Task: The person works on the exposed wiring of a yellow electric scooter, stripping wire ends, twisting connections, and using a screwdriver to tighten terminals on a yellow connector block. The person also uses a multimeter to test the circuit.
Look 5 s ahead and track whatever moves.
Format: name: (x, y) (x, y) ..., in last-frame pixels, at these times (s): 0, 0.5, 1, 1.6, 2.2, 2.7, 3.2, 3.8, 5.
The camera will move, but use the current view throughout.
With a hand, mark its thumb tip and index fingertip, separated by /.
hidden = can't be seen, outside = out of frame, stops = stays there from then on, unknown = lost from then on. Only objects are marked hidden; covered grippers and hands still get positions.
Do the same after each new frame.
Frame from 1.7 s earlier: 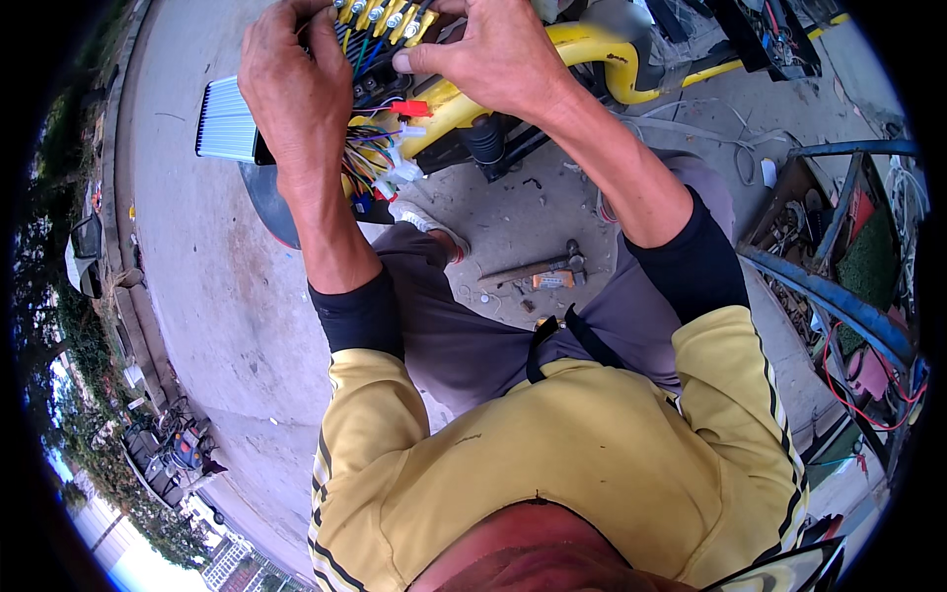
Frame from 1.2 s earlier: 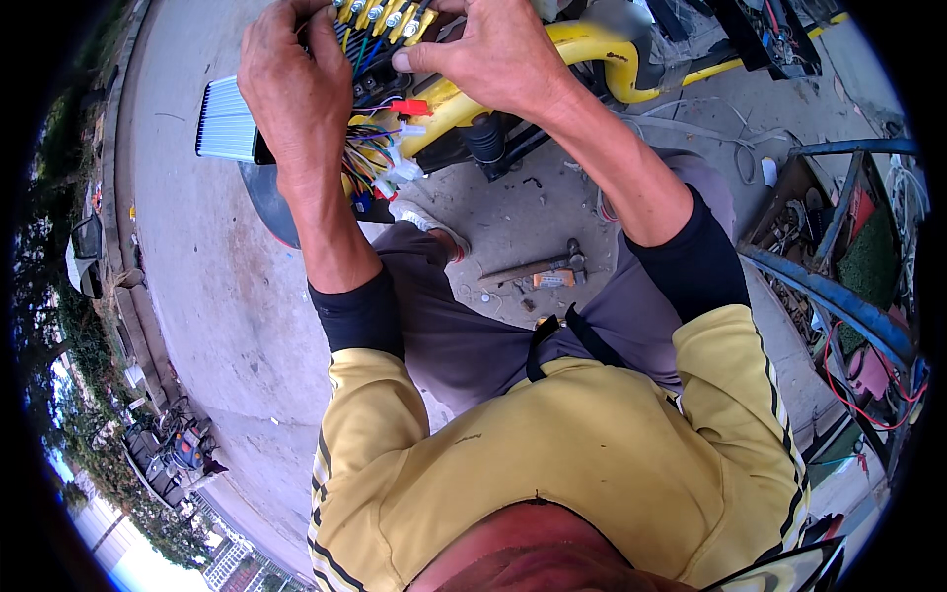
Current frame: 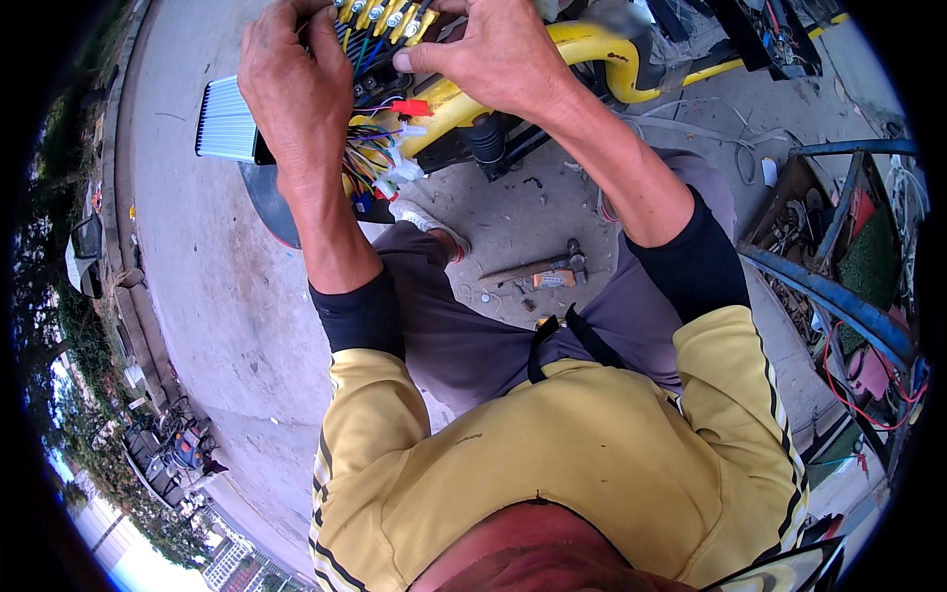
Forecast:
right hand: (405, 52)/outside (406, 53)/outside (406, 53)/outside (404, 56)/outside (416, 60)/outside (431, 150)/(406, 106) (349, 496)/(320, 487) (816, 387)/(833, 397) (839, 401)/(852, 403)

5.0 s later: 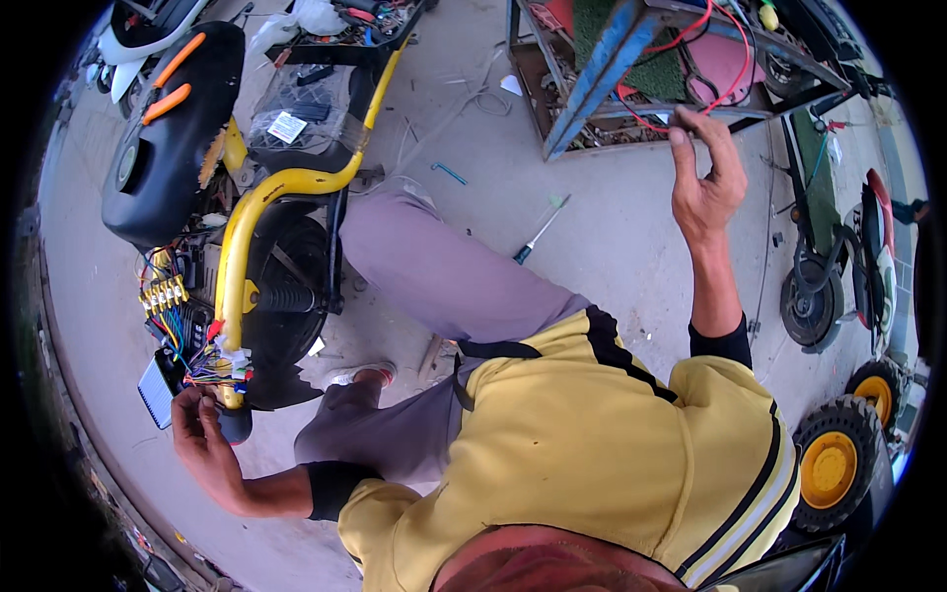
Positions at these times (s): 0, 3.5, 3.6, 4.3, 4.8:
thin copper wire strand: hidden hidden (475, 160) (436, 123) (428, 150)
right hand: (670, 127)/(677, 109) (477, 163)/(477, 159) (479, 171)/(476, 165) (456, 172)/(449, 162) (458, 189)/(452, 181)

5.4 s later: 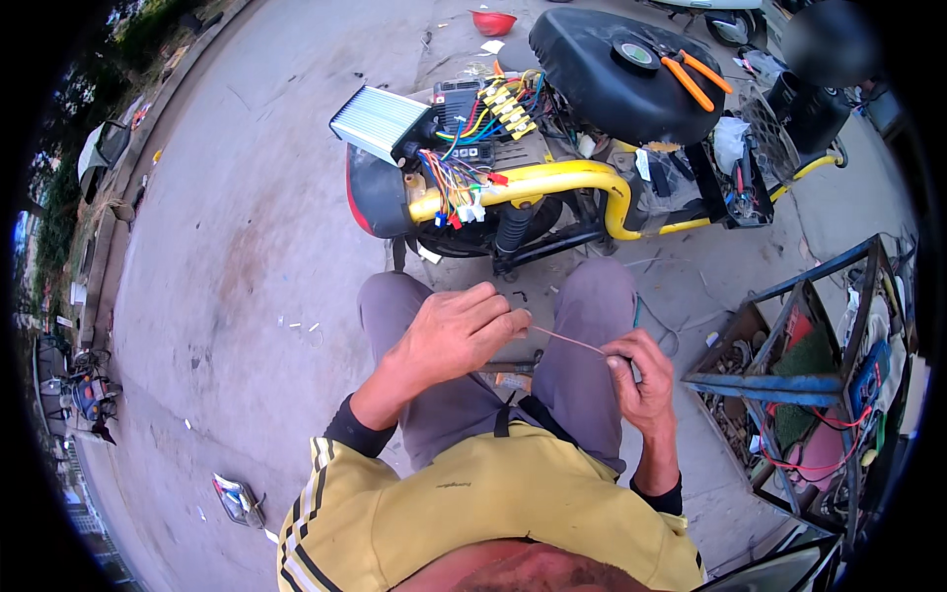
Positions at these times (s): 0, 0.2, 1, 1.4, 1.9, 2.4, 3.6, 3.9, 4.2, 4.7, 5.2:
thin copper wire strand: (568, 339) (562, 333) (531, 295) (545, 258) (535, 202) (508, 169) (504, 168) (503, 166) (501, 166) (495, 176) (493, 176)
multicolored wire bundle with connectors: (456, 188) (456, 188) (456, 188) (456, 188) (480, 180) (487, 181) (483, 184) (482, 186) (482, 187) (468, 177) (480, 187)
left hand: (514, 335)/(520, 316) (514, 323)/(502, 309) (507, 294)/(497, 287) (532, 273)/(525, 242) (480, 181)/(477, 170) (499, 174)/(493, 159) (488, 174)/(482, 170) (489, 177)/(483, 165) (489, 176)/(485, 161) (486, 186)/(488, 183) (488, 181)/(478, 173)
right hand: (610, 358)/(609, 349) (611, 356)/(611, 346) (554, 299)/(554, 289) (560, 271)/(562, 263) (544, 211)/(546, 205) (513, 169)/(508, 166) (510, 174)/(508, 165) (507, 173)/(506, 168) (503, 172)/(501, 166) (501, 180)/(504, 168) (499, 174)/(500, 174)

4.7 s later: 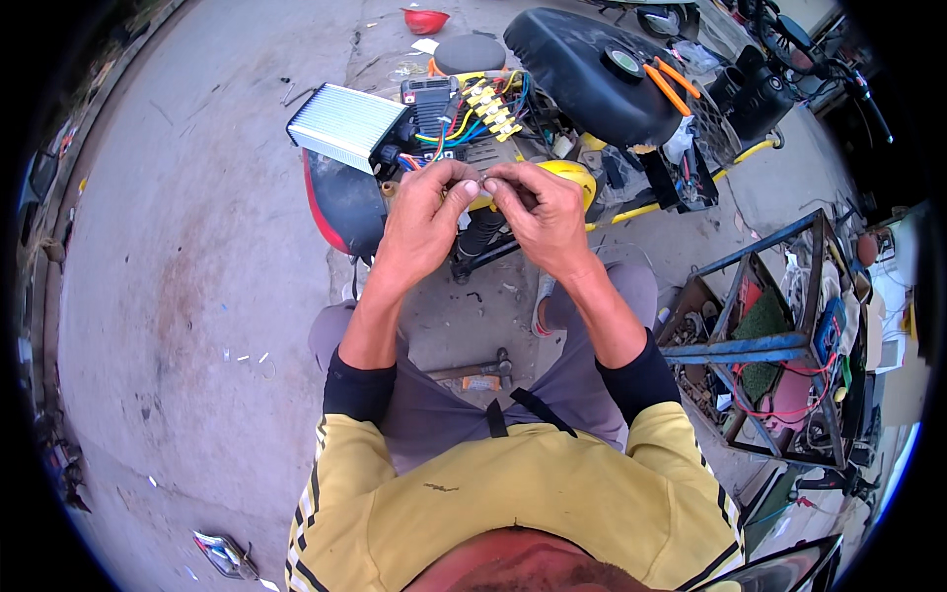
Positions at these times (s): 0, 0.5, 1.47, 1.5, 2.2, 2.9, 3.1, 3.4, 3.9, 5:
multicolored wire bundle with connectors: (445, 184) (460, 194) (442, 191) (442, 191) (444, 191) (448, 191) (448, 191) (449, 190) (444, 190) (441, 155)
left hand: (473, 192)/(472, 190) (476, 188)/(469, 180) (480, 191)/(472, 188) (480, 190)/(472, 187) (479, 185)/(473, 181) (474, 187)/(476, 179) (477, 185)/(476, 177) (482, 187)/(481, 178) (479, 183)/(470, 172) (509, 193)/(494, 190)
right hand: (490, 186)/(492, 173) (490, 180)/(488, 179) (494, 187)/(494, 177) (495, 187)/(494, 177) (493, 189)/(495, 179) (493, 187)/(498, 177) (493, 191)/(498, 181) (497, 187)/(501, 180) (494, 193)/(499, 187) (533, 165)/(535, 172)

